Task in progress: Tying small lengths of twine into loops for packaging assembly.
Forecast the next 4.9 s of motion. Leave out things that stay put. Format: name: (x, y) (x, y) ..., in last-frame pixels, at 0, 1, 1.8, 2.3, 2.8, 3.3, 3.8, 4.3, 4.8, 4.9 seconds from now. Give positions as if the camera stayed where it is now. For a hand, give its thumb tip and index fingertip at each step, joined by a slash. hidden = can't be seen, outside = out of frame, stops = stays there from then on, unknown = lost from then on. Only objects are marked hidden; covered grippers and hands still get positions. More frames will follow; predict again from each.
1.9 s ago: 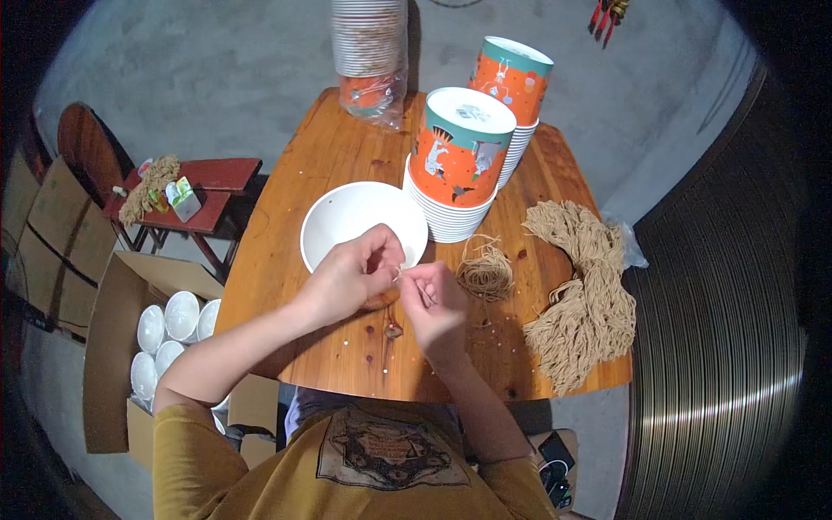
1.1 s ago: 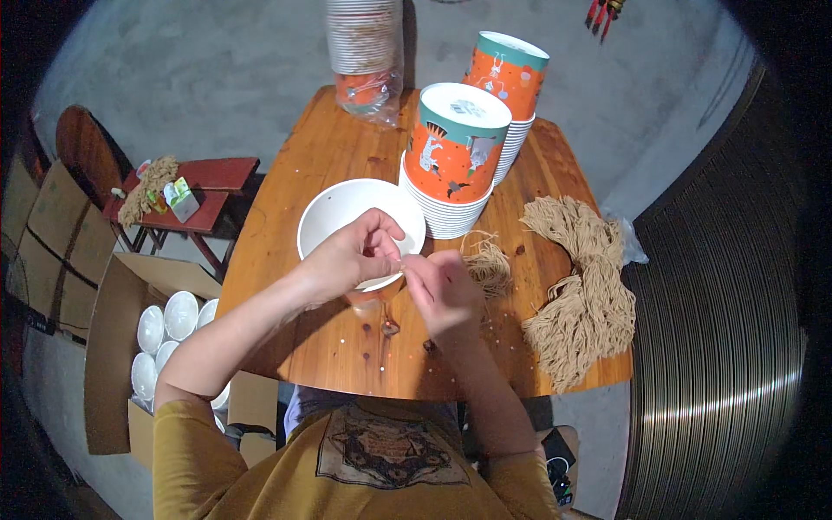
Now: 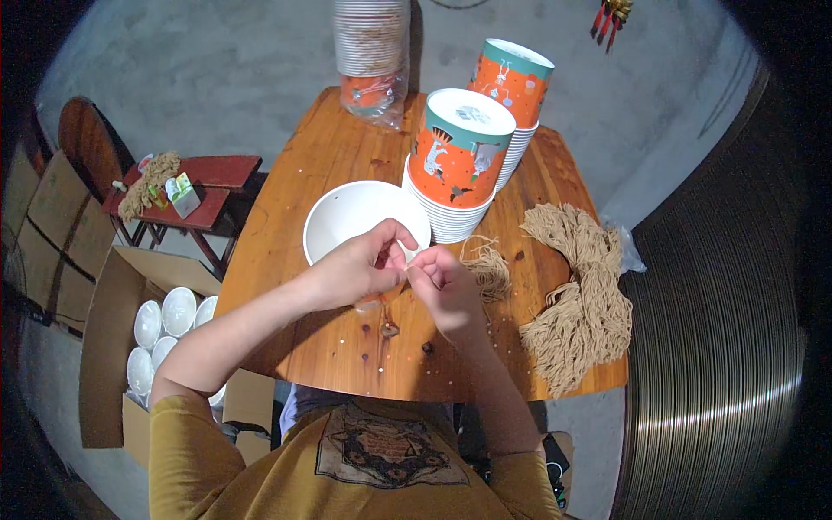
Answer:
orange and teal paper bucket: (367, 239) (366, 237) (358, 233) (382, 251) (381, 258) (380, 256) (391, 263) (388, 266) (359, 263) (345, 259)
length of tan twine: (407, 266) (413, 274) (405, 274) (391, 277) (370, 273) (367, 267) (363, 255) (367, 253) (421, 229) (426, 223)
left hand: (402, 276)/(410, 252) (393, 269)/(389, 266) (387, 260)/(384, 252) (357, 300)/(349, 291) (361, 280)/(350, 286) (350, 316)/(356, 295) (329, 293)/(336, 284) (325, 289)/(330, 280) (291, 249)/(300, 247) (285, 237)/(296, 235)
right hand: (411, 271)/(414, 271) (414, 282)/(422, 278) (412, 290)/(416, 283) (404, 259)/(410, 256) (380, 261)/(388, 261) (384, 256)/(393, 252) (396, 243)/(400, 246) (393, 241)/(397, 245) (512, 234)/(506, 220) (533, 238)/(524, 220)

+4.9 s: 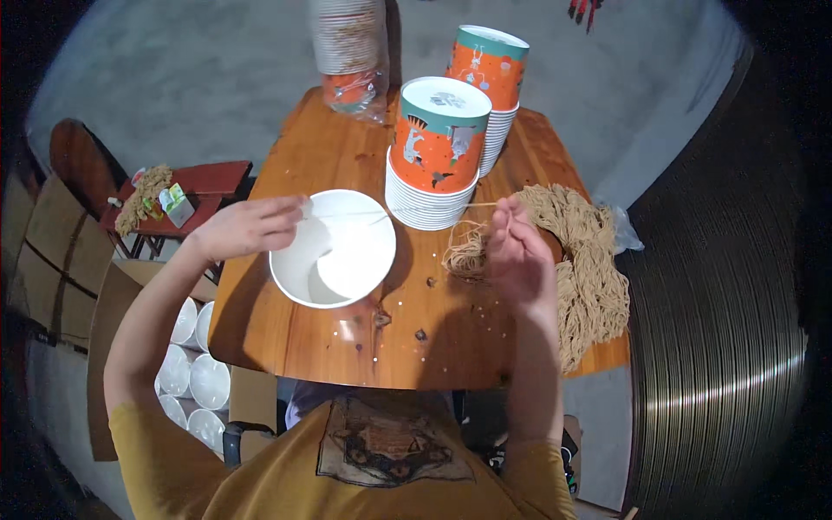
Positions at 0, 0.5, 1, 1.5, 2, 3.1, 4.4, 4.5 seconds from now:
length of tan twine: (410, 209) (397, 238) (397, 242) (394, 241) (391, 258) (384, 253) (376, 241) (376, 241)
left hand: (274, 235)/(284, 232) (383, 312)/(376, 250) (387, 289)/(401, 291) (402, 292)/(398, 277) (365, 258)/(366, 241) (348, 278)/(352, 268) (358, 274)/(348, 281) (359, 276)/(348, 284)
right hand: (518, 217)/(508, 200) (423, 288)/(424, 281) (415, 296)/(424, 292) (406, 300)/(413, 262) (407, 291)/(412, 290) (374, 297)/(384, 297) (369, 294)/(378, 295) (369, 294)/(377, 294)

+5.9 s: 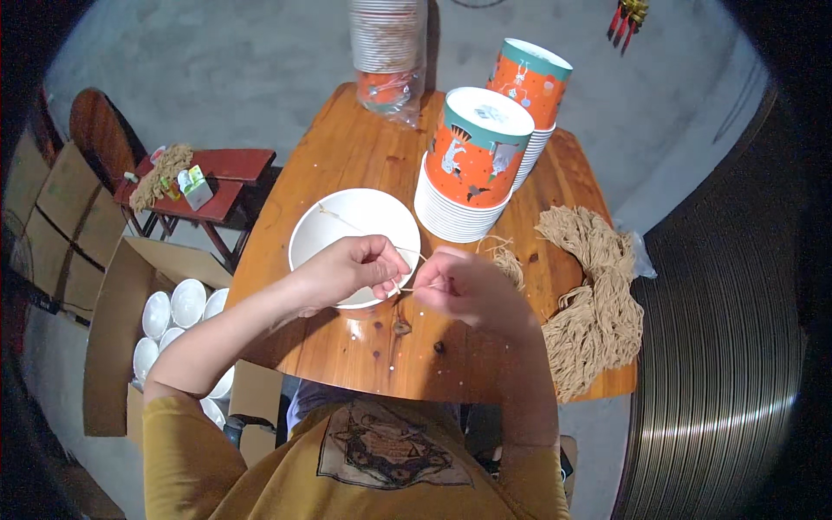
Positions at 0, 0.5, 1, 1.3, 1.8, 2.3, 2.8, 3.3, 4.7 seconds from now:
orange and teal paper bucket: (355, 251) (358, 252) (363, 253) (366, 253) (366, 251) (369, 252) (367, 250) (369, 240) (368, 238)
length of tan twine: (406, 251) (410, 251) (407, 261) (407, 256) (416, 257) (414, 278) (409, 278) (418, 272) (411, 241)
left hand: (397, 273)/(404, 273) (391, 272)/(396, 270) (412, 279)/(412, 275) (412, 282)/(412, 286) (416, 278)/(416, 280) (412, 276)/(418, 273) (402, 278)/(410, 265) (404, 276)/(410, 257) (400, 270)/(394, 264)
right hand: (420, 295)/(426, 290) (424, 297)/(428, 291) (408, 273)/(412, 263) (416, 263)/(425, 261) (419, 285)/(433, 283) (416, 290)/(422, 286) (418, 292)/(414, 284) (415, 286)/(421, 275) (409, 280)/(420, 275)

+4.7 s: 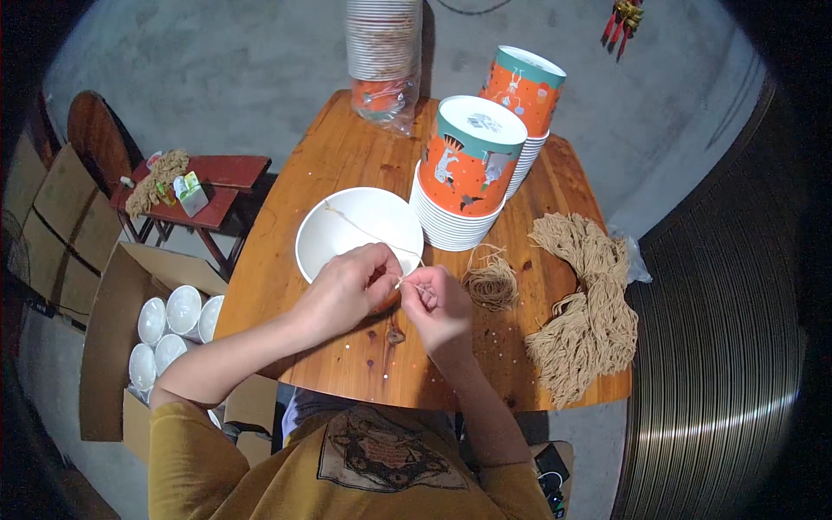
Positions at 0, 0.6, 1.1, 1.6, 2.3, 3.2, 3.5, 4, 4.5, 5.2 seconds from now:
orange and teal paper bucket: (360, 248) (360, 248) (361, 246) (358, 245) (358, 245) (357, 245) (355, 246) (371, 268) (368, 269) (317, 261)
length of tan twine: (403, 251) (408, 252) (411, 252) (405, 258) (407, 258) (409, 256) (403, 257) (379, 237) (374, 240) (353, 208)
left hand: (392, 279)/(386, 273) (391, 277)/(394, 251) (393, 273)/(397, 250) (396, 277)/(400, 256) (392, 270)/(388, 269) (394, 267)/(389, 270) (392, 269)/(384, 266) (371, 315)/(362, 303) (380, 309)/(370, 303) (297, 223)/(309, 220)
right hand: (402, 289)/(413, 285) (406, 284)/(415, 280) (407, 278)/(413, 269) (406, 280)/(411, 269) (413, 284)/(413, 277) (409, 280)/(415, 277) (413, 291)/(416, 282) (391, 275)/(395, 269) (384, 280)/(385, 277) (377, 274)/(380, 259)

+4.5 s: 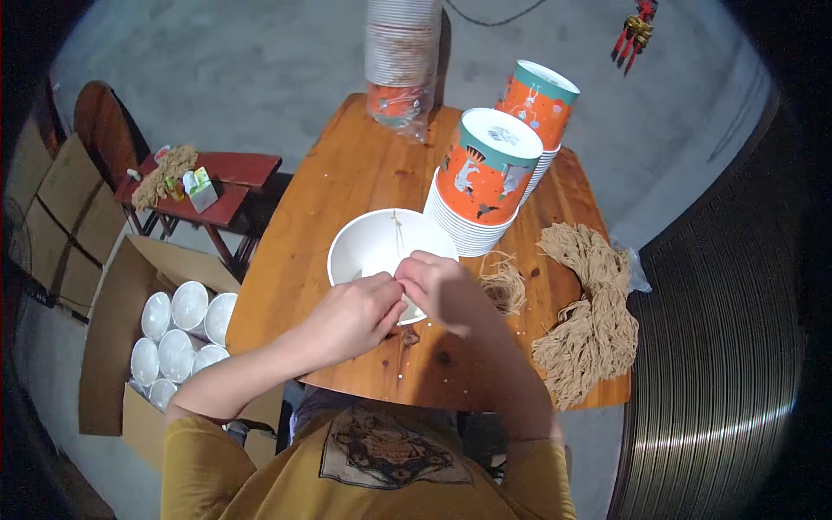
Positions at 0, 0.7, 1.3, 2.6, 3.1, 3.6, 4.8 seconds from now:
orange and teal paper bucket: (393, 270) (343, 261) (366, 147) stops
orange and teal paper bucket: (487, 166) (487, 166) (487, 166) (552, 93) (428, 242) (400, 251) (404, 254)
length of tan twine: (399, 243) (386, 213) (377, 191) stops
small coil of tan twine: (503, 287) (503, 287) (503, 287) (503, 287) (500, 286) (539, 248) (532, 291)
left hand: (401, 309)/(390, 303) (322, 223)/(333, 220) (334, 168)/(338, 145) (441, 168)/(439, 141) (394, 254)/(399, 235) (394, 298)/(403, 281) (424, 298)/(418, 305)
right hand: (404, 282)/(405, 279) (399, 275)/(401, 262) (392, 180)/(385, 185) (553, 122)/(580, 92) (515, 261)/(521, 267) (597, 199)/(586, 205) (538, 267)/(534, 270)

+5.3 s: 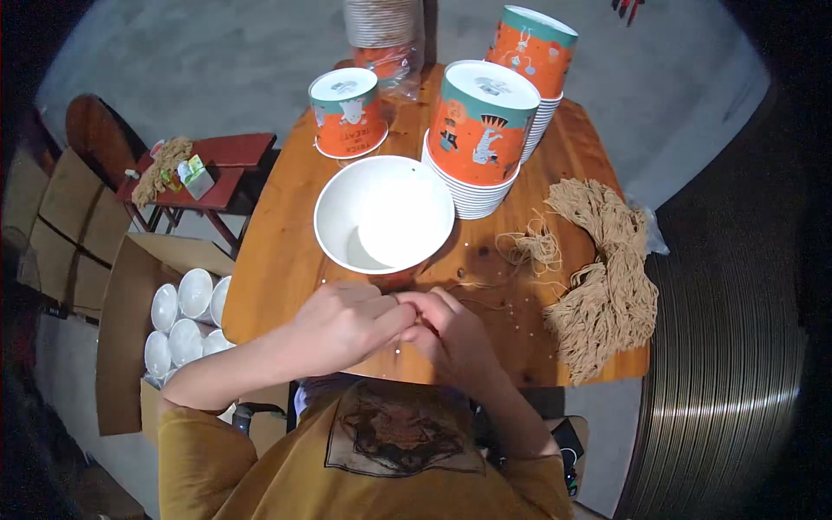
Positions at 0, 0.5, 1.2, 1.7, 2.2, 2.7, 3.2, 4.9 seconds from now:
orange and teal paper bucket: (385, 221) (382, 215) (320, 219) (347, 226) (351, 227) (350, 225) (346, 225) (359, 227)
length of tan twine: (462, 286) (477, 289) (471, 283) (478, 284) (479, 284) (476, 285) (479, 284) (421, 267)
left hand: (408, 333)/(388, 325) (333, 255)/(339, 245) (361, 272)/(361, 246) (345, 255)/(356, 224) (346, 255)/(359, 227) (381, 255)/(384, 241) (374, 249)/(368, 240) (392, 221)/(387, 229)
right hand: (398, 331)/(403, 300) (408, 281)/(400, 283) (395, 250)/(380, 250) (392, 253)/(385, 248) (381, 262)/(382, 255) (388, 244)/(375, 257) (387, 248)/(385, 249) (430, 248)/(430, 242)

